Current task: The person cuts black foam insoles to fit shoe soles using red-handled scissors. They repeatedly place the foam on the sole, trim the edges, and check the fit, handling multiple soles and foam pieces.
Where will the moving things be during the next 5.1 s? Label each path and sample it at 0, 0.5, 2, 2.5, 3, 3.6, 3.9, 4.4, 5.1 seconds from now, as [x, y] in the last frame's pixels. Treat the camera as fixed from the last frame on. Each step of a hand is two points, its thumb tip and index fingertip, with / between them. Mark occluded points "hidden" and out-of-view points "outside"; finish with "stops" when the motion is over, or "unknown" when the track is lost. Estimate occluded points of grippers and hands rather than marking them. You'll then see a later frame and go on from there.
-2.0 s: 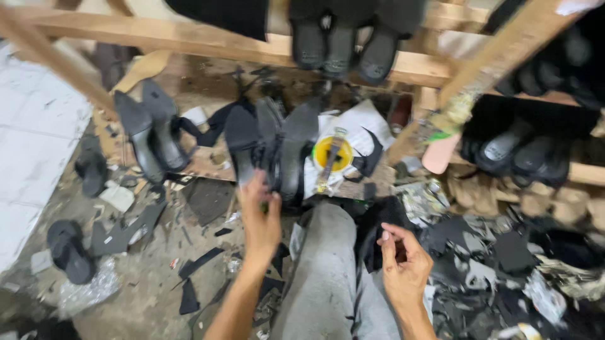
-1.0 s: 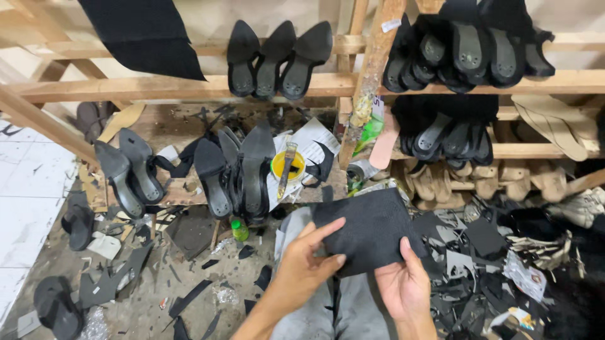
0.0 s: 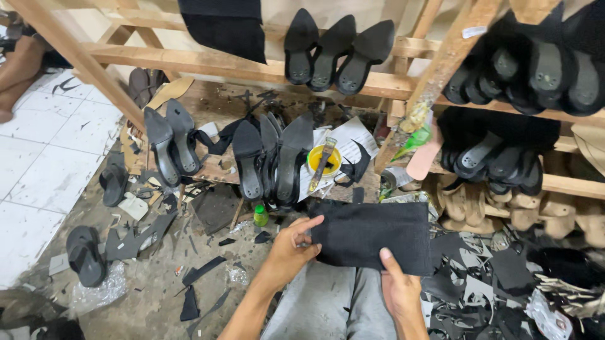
black foam sheet: [371, 236] [365, 230] [382, 237] [336, 226] [331, 226] [360, 231] [362, 233] [352, 234] [367, 235]
left hand: [321, 252]/[325, 220] [314, 198]/[315, 172] [345, 246]/[339, 228] [293, 238]/[283, 220] [273, 237]/[267, 217] [208, 293]/[210, 277] [212, 315]/[209, 312] [233, 273]/[226, 257] [349, 228]/[331, 193]
right hand: [384, 254]/[396, 231] [393, 241]/[379, 227] [401, 249]/[391, 234] [368, 235]/[360, 223] [361, 231]/[354, 219] [392, 240]/[386, 225] [394, 242]/[387, 227] [373, 241]/[366, 232] [391, 247]/[383, 233]

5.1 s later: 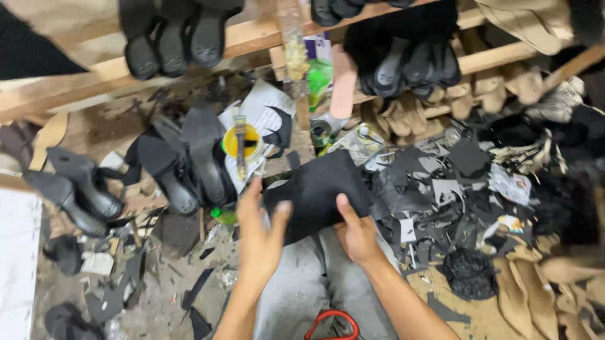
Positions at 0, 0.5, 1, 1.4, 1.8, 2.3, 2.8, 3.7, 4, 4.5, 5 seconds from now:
black foam sheet: [317, 196] [332, 192] [346, 196] [337, 193] [331, 203] [320, 202] [309, 204] [330, 204] [343, 189] [398, 185] [372, 194]
black pointed shoe sole: [213, 24] [213, 24] [213, 24] [213, 24] [213, 24] [213, 24] [213, 24] [285, 173] [284, 193] [340, 212] [345, 233]
left hand: [286, 204]/[255, 177] [296, 206]/[284, 189] [318, 207]/[314, 185] [312, 211]/[308, 185] [303, 211]/[300, 186] [304, 214]/[296, 184] [228, 107]/[220, 88] [302, 207]/[276, 179] [285, 210]/[261, 189] [347, 238]/[316, 206] [348, 210]/[344, 179]
right hand: [343, 197]/[332, 186] [367, 190]/[345, 180] [392, 183]/[365, 170] [383, 196]/[364, 190] [352, 292]/[340, 290] [328, 195]/[340, 152] [312, 202]/[316, 169] [313, 194]/[318, 158] [337, 176]/[338, 159] [411, 164]/[407, 158] [374, 175]/[370, 170]

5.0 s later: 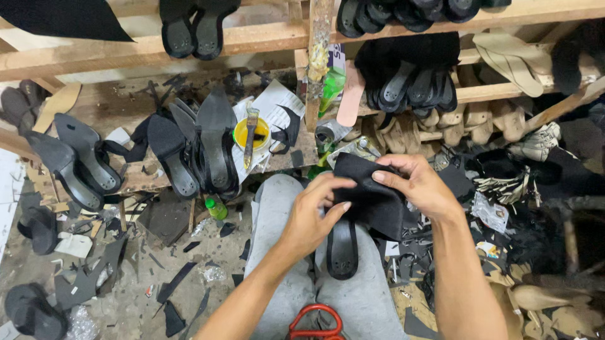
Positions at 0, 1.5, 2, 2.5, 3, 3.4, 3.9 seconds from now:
black foam sheet: [371, 194] [374, 155] [363, 177] [362, 179] [359, 179] [357, 180] [354, 181]
black pointed shoe sole: [341, 236] [341, 236] [341, 236] [341, 236] [341, 236] [341, 236] [345, 223]
left hand: [348, 205]/[347, 176] [335, 181]/[333, 132] [327, 199]/[323, 156] [328, 201]/[325, 158] [326, 203]/[322, 160] [326, 203]/[323, 160] [332, 205]/[323, 160]
right hand: [373, 177]/[370, 173] [405, 174]/[401, 157] [386, 195]/[389, 182] [387, 196]/[391, 187] [384, 195]/[386, 184] [382, 194]/[381, 183] [356, 206]/[362, 191]

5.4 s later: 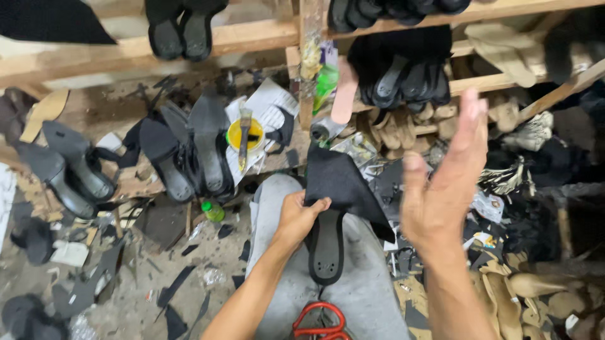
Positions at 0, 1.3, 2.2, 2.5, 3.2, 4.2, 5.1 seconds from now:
black foam sheet: [342, 186] [332, 170] [321, 179] [335, 181] [309, 173] [303, 182] [276, 188]
black pointed shoe sole: [327, 227] [311, 225] [314, 226] [329, 232] [297, 219] [285, 233] [267, 239]
red-handled scissors: [320, 323] [320, 323] [320, 323] [320, 323] [316, 323] [334, 249] [321, 225]
left hand: [329, 201]/[329, 202] [325, 221]/[330, 205] [319, 225]/[313, 203] [336, 244]/[316, 217] [292, 192]/[295, 186] [277, 203]/[278, 195] [271, 208]/[272, 204]
right hand: [410, 161]/[458, 124] [277, 177]/[277, 128] [387, 187]/[368, 195] [361, 218]/[354, 228] [303, 318]/[303, 334] [342, 231]/[312, 270] [328, 205]/[316, 245]

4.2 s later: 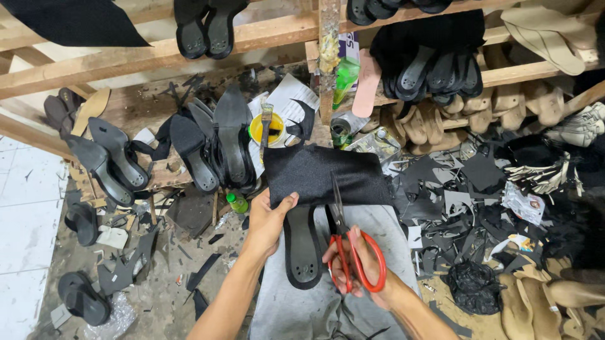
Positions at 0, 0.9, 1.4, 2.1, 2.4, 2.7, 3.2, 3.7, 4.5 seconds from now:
black foam sheet: [321, 176] [295, 181] [285, 183] [274, 203] [261, 179] [281, 192] [285, 196] [279, 197] [300, 223]
black pointed shoe sole: [302, 225] [286, 229] [281, 235] [277, 238] [264, 217] [280, 224] [279, 227] [269, 226] [290, 245]
red-handled scissors: [348, 241] [336, 217] [334, 213] [340, 227] [333, 268] [329, 267] [330, 266] [329, 267] [338, 254]
left hand: [296, 196]/[297, 188] [289, 200]/[291, 196] [281, 205]/[283, 198] [284, 229]/[275, 217] [266, 214]/[256, 191] [280, 219]/[276, 200] [288, 223]/[280, 193] [279, 221]/[268, 186] [303, 253]/[301, 202]
right hand: [359, 225]/[329, 263] [346, 198]/[333, 238] [346, 203]/[331, 233] [337, 234]/[328, 243] [344, 271]/[324, 275] [346, 278]/[320, 266] [352, 282]/[323, 267] [348, 279]/[333, 287] [356, 266]/[340, 272]

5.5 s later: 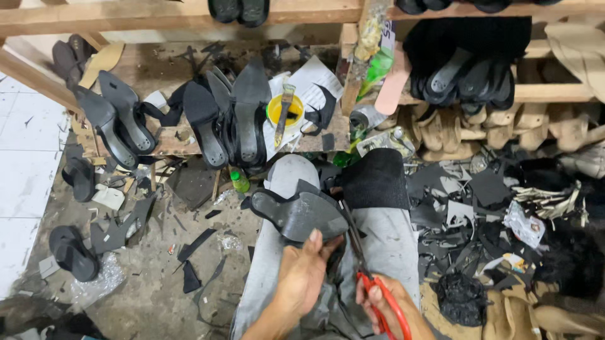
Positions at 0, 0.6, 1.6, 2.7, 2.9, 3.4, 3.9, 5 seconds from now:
black foam sheet: [314, 212] [305, 194] [310, 217] [320, 218] [363, 191] [367, 186] [357, 183] [349, 199]
black pointed shoe sole: [299, 215] [285, 183] [295, 189] [324, 258] [355, 236] [358, 229] [345, 224] [338, 237]
red-handled scissors: [368, 277] [357, 278] [355, 266] [326, 329] stops
left hand: [314, 240]/[324, 235] [312, 215]/[306, 198] [315, 239]/[313, 216] [308, 225]/[333, 214] [313, 186]/[323, 168] [326, 202]/[327, 211] [313, 199]/[316, 207] [337, 237]/[351, 217]
right hand: [374, 287]/[362, 303] [365, 284]/[341, 280] [365, 270]/[335, 266] [353, 263]/[343, 255] [361, 231]/[356, 237] [367, 221]/[357, 233] [378, 212]/[377, 209] [348, 239]/[341, 185]

